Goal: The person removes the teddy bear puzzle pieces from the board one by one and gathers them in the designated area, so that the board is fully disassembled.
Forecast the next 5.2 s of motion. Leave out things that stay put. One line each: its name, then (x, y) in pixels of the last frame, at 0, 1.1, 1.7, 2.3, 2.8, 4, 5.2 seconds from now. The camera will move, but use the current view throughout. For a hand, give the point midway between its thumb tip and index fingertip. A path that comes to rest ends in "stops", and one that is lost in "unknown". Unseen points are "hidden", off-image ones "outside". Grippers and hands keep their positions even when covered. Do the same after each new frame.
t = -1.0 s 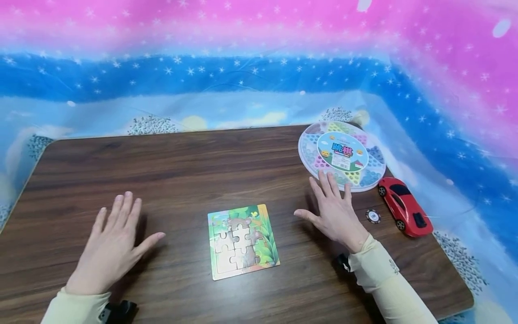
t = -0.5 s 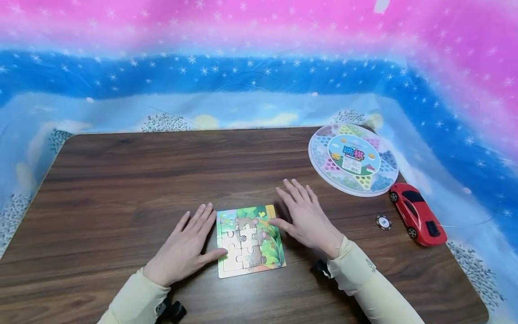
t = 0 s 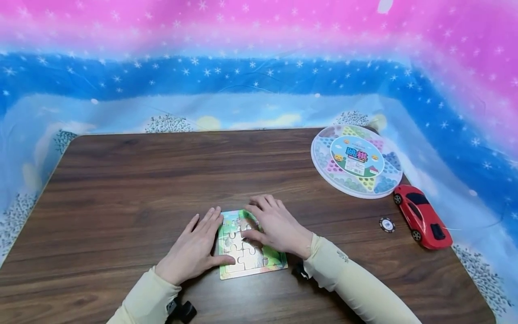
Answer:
green and blue corner puzzle piece: (231, 223) (231, 224) (230, 223) (230, 224) (229, 223) (233, 223) (299, 211)
right hand: (239, 216) (230, 223) (229, 224) (228, 223) (227, 223) (232, 219) (294, 203)

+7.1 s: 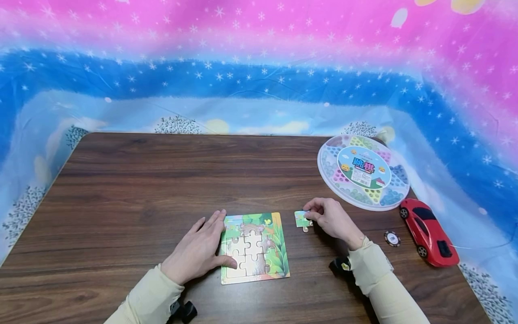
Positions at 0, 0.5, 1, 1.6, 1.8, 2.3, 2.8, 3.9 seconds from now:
right hand: (297, 211) (297, 211) (297, 211) (297, 210) (298, 210) (297, 209) (295, 207) (271, 214)

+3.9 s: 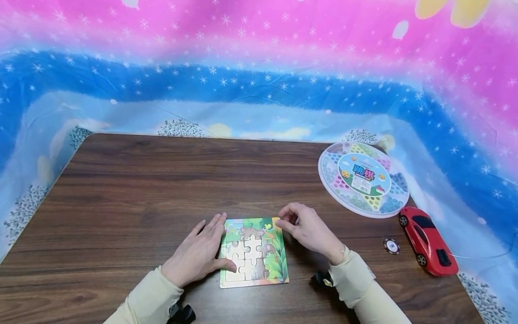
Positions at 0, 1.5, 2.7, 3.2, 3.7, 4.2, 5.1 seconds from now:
right hand: (271, 218) (252, 230) (245, 234) (244, 232) stops

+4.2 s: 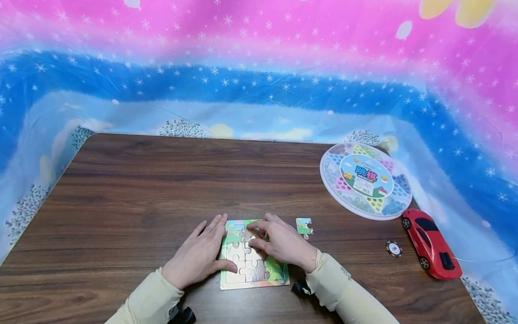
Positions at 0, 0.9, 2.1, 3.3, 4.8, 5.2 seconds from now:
brown bear head puzzle piece: (251, 231) (252, 231) (252, 231) (253, 232) (256, 230) (268, 230)
right hand: (244, 231) (245, 230) (244, 230) (245, 230) (246, 229) (257, 227)

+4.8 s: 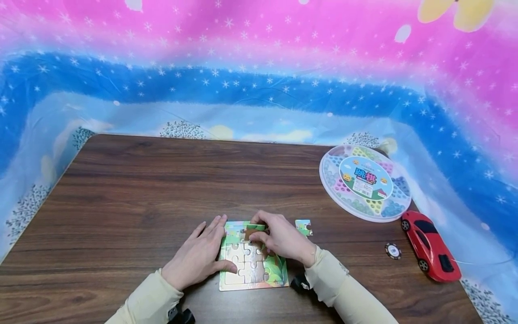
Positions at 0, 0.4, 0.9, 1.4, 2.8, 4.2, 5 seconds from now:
brown bear head puzzle piece: (255, 231) (267, 231) (315, 220) (325, 222) (324, 225) stops
right hand: (246, 230) (257, 228) (303, 216) (313, 217) (313, 219) (309, 217) (291, 214)

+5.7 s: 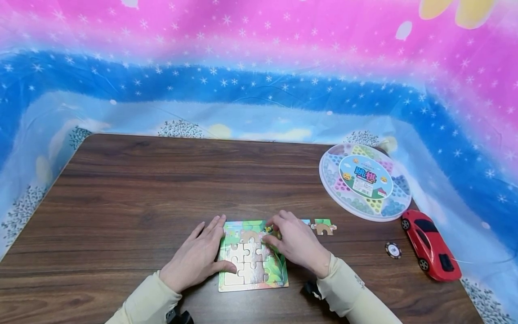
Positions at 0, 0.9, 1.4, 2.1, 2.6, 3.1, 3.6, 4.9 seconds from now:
yellow bird corner puzzle piece: (268, 231) (268, 231) (268, 232) (268, 231) (269, 231) (268, 231) (269, 232) (312, 214)
right hand: (259, 229) (264, 232) (265, 234) (265, 232) (266, 232) (265, 231) (263, 231) (305, 211)

